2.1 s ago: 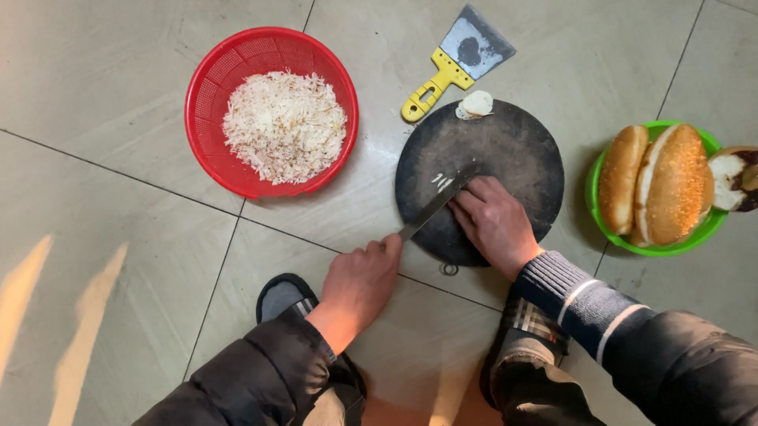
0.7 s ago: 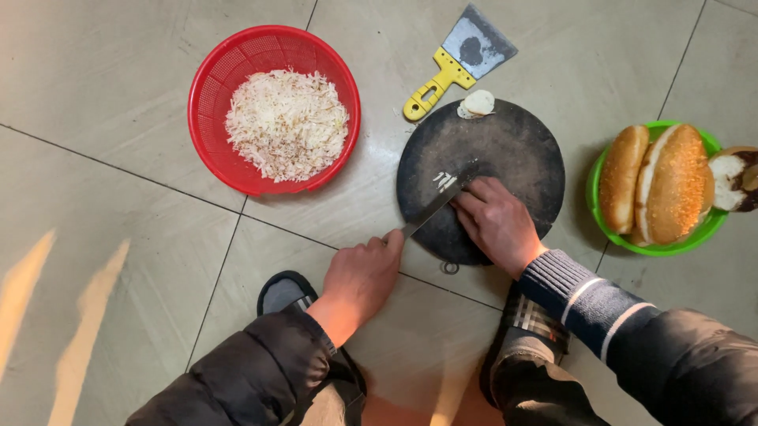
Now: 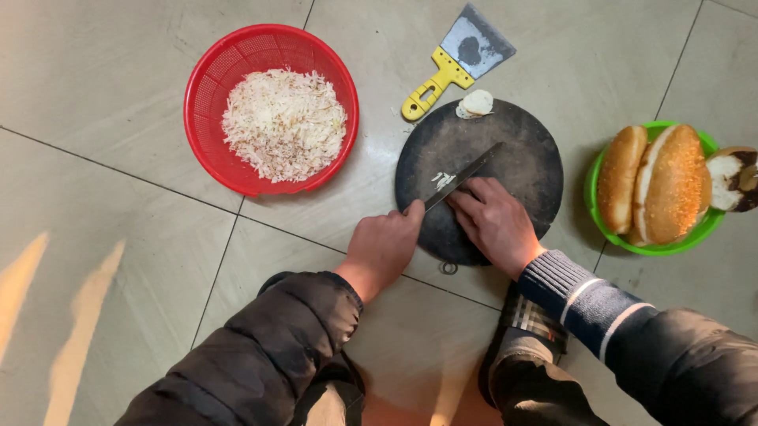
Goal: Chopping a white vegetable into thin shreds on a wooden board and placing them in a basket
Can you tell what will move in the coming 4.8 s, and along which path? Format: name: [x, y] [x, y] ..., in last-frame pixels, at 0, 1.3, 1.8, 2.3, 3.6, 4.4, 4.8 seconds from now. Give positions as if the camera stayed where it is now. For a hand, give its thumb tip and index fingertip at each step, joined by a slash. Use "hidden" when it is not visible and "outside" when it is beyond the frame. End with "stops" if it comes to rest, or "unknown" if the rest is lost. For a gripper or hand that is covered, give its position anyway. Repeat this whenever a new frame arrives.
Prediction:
kitchen knife with dark blade: [449, 188] [452, 186] [432, 209] [448, 194] [436, 203] [430, 211] [433, 208]
left hand: [401, 225]/[406, 220] [404, 223]/[408, 218] [380, 257]/[385, 247] [402, 233]/[407, 230] [388, 243]/[392, 240] [380, 254]/[386, 246] [380, 254]/[387, 244]

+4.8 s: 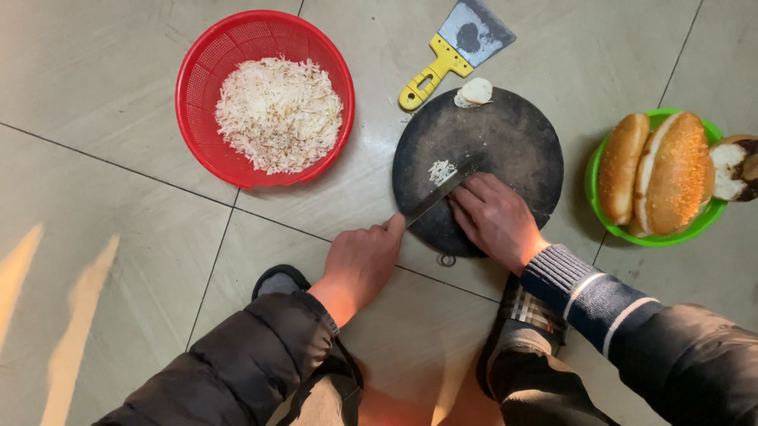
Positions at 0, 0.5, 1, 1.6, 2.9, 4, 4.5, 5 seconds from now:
kitchen knife with dark blade: [431, 200] [451, 179] [430, 202] [452, 182] [430, 203] [430, 204] [441, 194] [442, 192]
left hand: [379, 246]/[385, 236] [403, 212]/[406, 213] [378, 246]/[384, 239] [407, 217]/[409, 219] [376, 250]/[381, 241] [381, 247]/[384, 240] [396, 234]/[398, 230] [390, 234]/[395, 229]

